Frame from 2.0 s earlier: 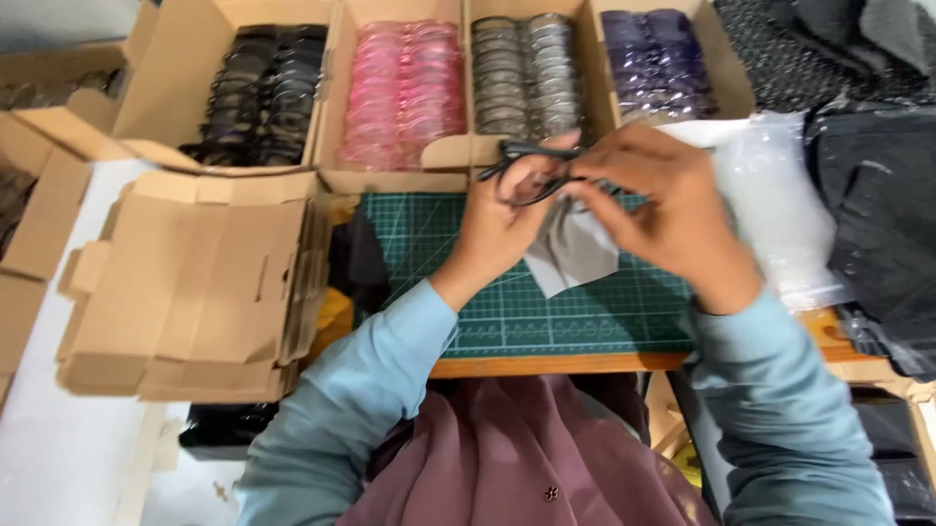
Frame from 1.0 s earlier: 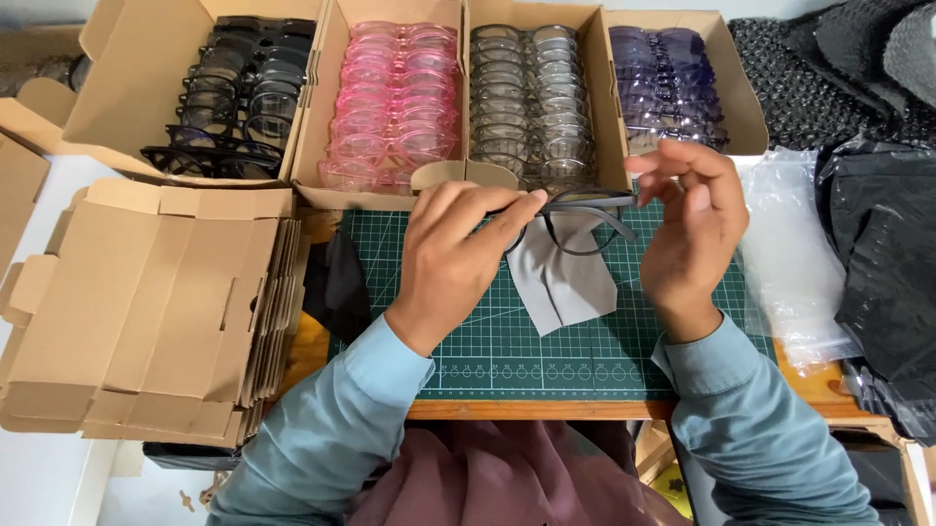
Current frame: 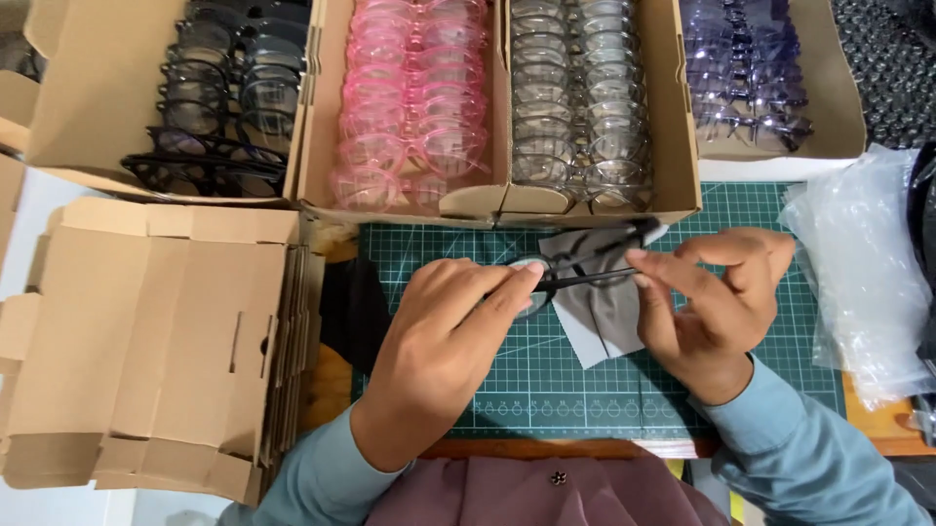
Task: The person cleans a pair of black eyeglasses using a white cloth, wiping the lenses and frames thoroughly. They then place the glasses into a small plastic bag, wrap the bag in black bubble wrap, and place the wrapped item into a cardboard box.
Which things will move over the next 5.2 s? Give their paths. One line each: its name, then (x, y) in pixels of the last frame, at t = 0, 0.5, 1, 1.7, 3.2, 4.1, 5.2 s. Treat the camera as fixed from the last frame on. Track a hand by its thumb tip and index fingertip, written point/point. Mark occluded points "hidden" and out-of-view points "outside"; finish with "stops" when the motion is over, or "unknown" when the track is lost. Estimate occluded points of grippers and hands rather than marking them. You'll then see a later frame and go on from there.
black eyeglasses: (556, 275) (545, 270) (560, 286) (568, 265) (550, 266) (599, 318) (583, 320)
left hand: (523, 314)/(532, 265) (492, 291)/(515, 288) (499, 301)/(513, 292) (475, 296)/(495, 300) (441, 306)/(454, 306) (464, 312)/(470, 255) (456, 310)/(448, 235)
right hand: (646, 266)/(636, 254) (673, 259)/(628, 230) (623, 261)/(608, 251) (640, 267)/(627, 273) (692, 289)/(699, 281) (681, 241)/(668, 207) (685, 245)/(688, 199)

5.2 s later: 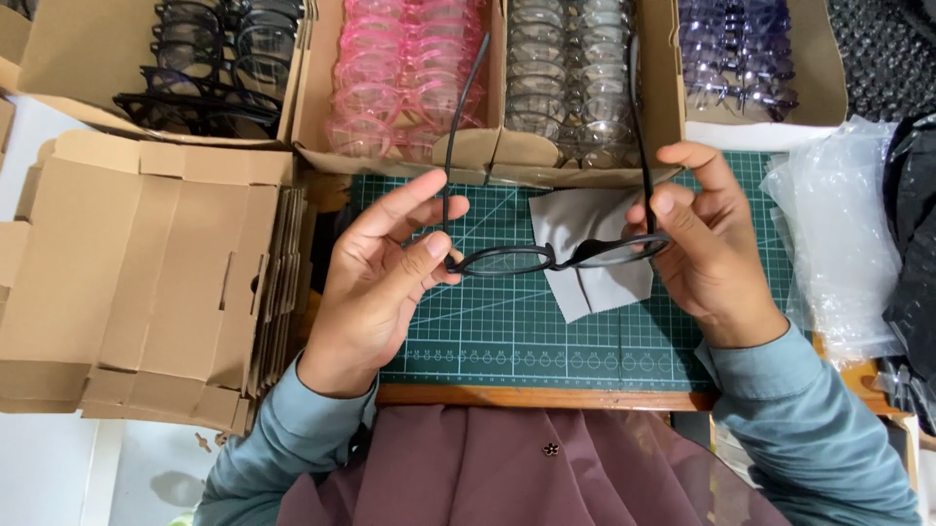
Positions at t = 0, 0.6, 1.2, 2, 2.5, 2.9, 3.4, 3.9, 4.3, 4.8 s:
black eyeglasses: (562, 264) (607, 234) (582, 200) (570, 196) (564, 252) (548, 302) (580, 263) (597, 270) (607, 256) (591, 229)
left hand: (442, 245)/(438, 177) (600, 336)/(613, 310) (488, 243)/(452, 169) (450, 236)/(467, 233) (462, 256)/(435, 200) (429, 234)/(429, 174) (432, 233)/(433, 161) (453, 260)/(444, 159) (541, 334)/(514, 281) (623, 374)/(620, 367)
right hand: (660, 198)/(665, 157) (617, 323)/(617, 277) (704, 282)/(665, 279) (706, 242)/(692, 227) (723, 213)/(690, 205) (670, 222)/(640, 198) (694, 200)/(658, 189) (732, 210)/(688, 160) (758, 219)/(737, 139) (644, 358)/(643, 327)

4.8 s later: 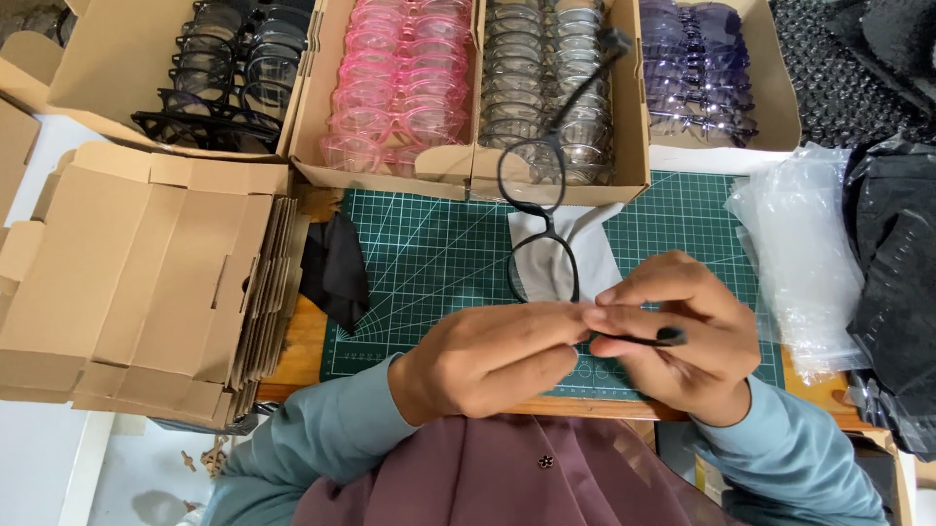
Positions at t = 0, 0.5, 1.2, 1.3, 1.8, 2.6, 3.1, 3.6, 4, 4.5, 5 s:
black eyeglasses: (548, 224) (548, 201) (517, 210) (517, 205) (507, 206) (498, 195) (529, 208) (558, 223) (580, 226) (590, 232) (590, 233)
light grey-white cleaning cloth: (565, 254) (565, 254) (565, 254) (565, 254) (565, 254) (600, 241) (609, 214) (626, 202) (626, 223) (642, 226) (639, 226)
left hand: (576, 354)/(574, 347) (472, 232)/(425, 207) (430, 230)/(438, 226) (427, 227)/(437, 220) (408, 220)/(430, 213) (385, 216)/(403, 212) (435, 232)/(446, 229) (476, 260)/(477, 249) (512, 280)/(510, 271) (515, 281)/(512, 273) (514, 285)/(520, 282)
right hand: (598, 342)/(596, 312) (673, 269)/(662, 254) (673, 220)/(653, 216) (671, 216)/(654, 211) (636, 227)/(718, 162) (636, 211)/(659, 246) (711, 235)/(676, 259) (626, 231)/(701, 190) (654, 187)/(694, 164) (662, 194)/(732, 124) (662, 195)/(720, 122)

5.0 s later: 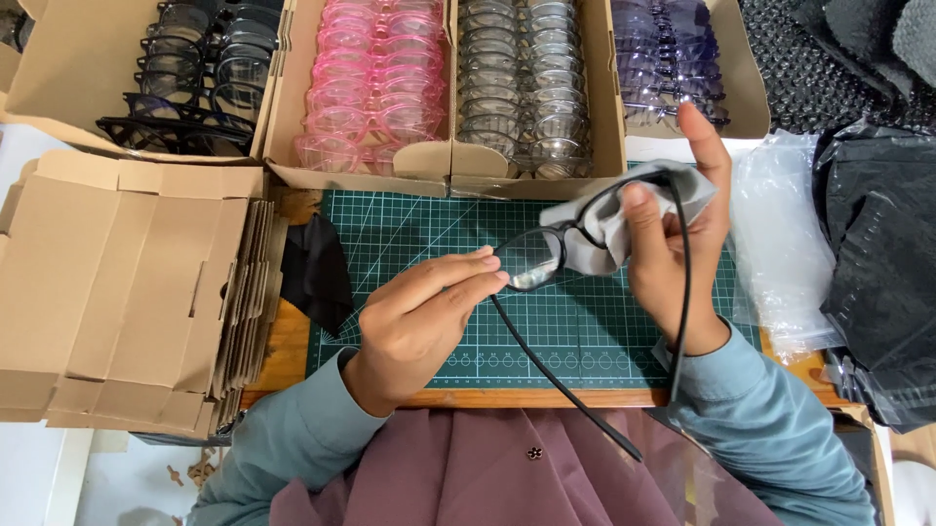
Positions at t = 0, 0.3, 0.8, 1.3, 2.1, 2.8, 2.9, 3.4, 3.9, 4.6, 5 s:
light grey-white cleaning cloth: (614, 218) (613, 215) (624, 212) (627, 211) (637, 211) (615, 199) (616, 200) (619, 203) (623, 208) (610, 201) (618, 213)
left hand: (494, 281)/(500, 279) (495, 288)/(503, 280) (491, 287)/(498, 283) (494, 288)/(498, 281) (498, 290)/(506, 283) (489, 280)/(492, 273) (491, 282)/(492, 274) (486, 284)/(489, 274) (486, 275)/(496, 275) (476, 271)/(483, 267) (480, 272)/(486, 267)
right hand: (635, 186)/(689, 113) (606, 190)/(683, 112) (603, 205)/(694, 110) (601, 202)/(699, 110) (637, 181)/(692, 108) (591, 204)/(664, 120) (588, 203)/(667, 116) (583, 208)/(678, 118) (608, 192)/(679, 115) (600, 200)/(681, 108) (612, 192)/(690, 109)

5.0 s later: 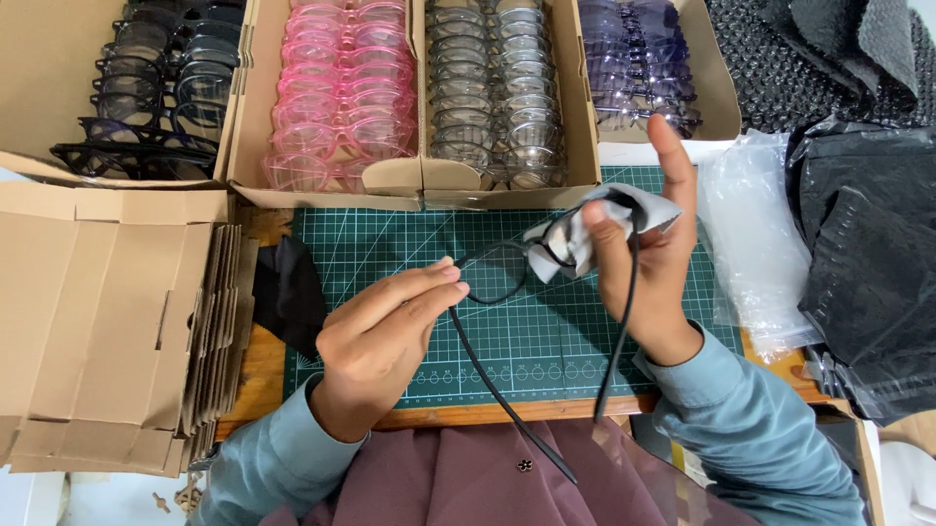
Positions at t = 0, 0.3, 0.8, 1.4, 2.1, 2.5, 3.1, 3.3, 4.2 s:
black eyeglasses: (534, 243) (537, 245) (533, 246) (536, 245) (551, 241) (557, 238) (548, 233) (537, 231) (547, 243)
light grey-white cleaning cloth: (592, 231) (594, 234) (591, 233) (591, 232) (608, 227) (612, 215) (611, 204) (595, 221) (601, 249)
left hand: (456, 293)/(462, 289) (454, 294)/(463, 289) (449, 294)/(457, 288) (459, 299)/(466, 296) (470, 294)/(478, 286) (476, 293)/(486, 290) (468, 287)/(475, 287) (457, 288)/(465, 281) (471, 313)/(472, 295)
right hand: (586, 208)/(660, 122) (575, 215)/(650, 120) (577, 211)/(651, 121) (608, 197)/(668, 120) (592, 203)/(681, 106) (601, 192)/(679, 101) (608, 189)/(682, 102) (567, 222)/(627, 115) (566, 241)/(545, 166)

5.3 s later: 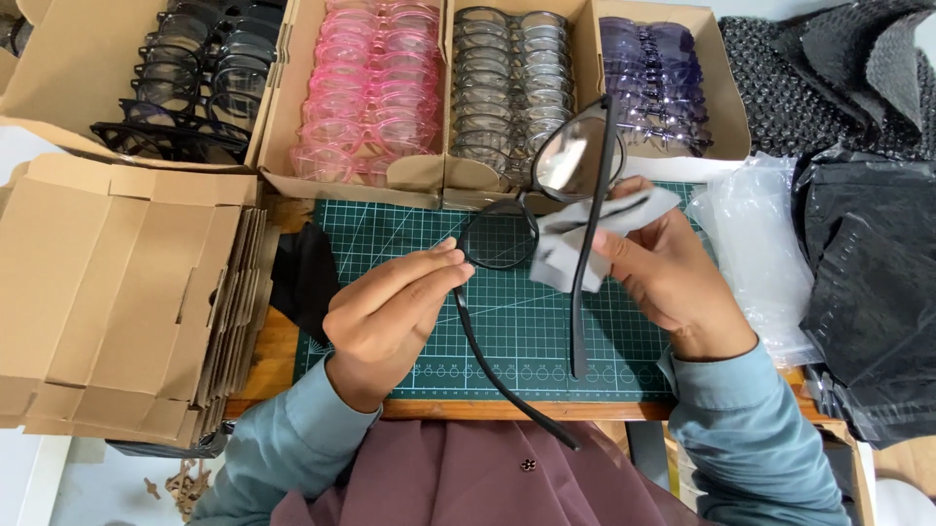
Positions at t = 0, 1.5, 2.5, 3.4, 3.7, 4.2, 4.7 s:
black eyeglasses: (526, 196) (565, 220) (575, 232) (536, 207) (547, 217) (559, 223) (562, 225)
light grey-white cleaning cloth: (588, 237) (546, 265) (546, 273) (546, 261) (540, 269) stops
left hand: (457, 271)/(469, 273) (491, 290)/(500, 285) (505, 298)/(518, 306) (493, 289)/(505, 292) (504, 297)/(511, 303) (505, 303)/(519, 304) (513, 307)/(527, 308)
right hand: (587, 235)/(589, 202) (526, 272)/(598, 158) (513, 286)/(511, 254) (553, 244)/(572, 258) (527, 268)/(536, 233) (521, 274)/(523, 255) (521, 266)/(524, 266)

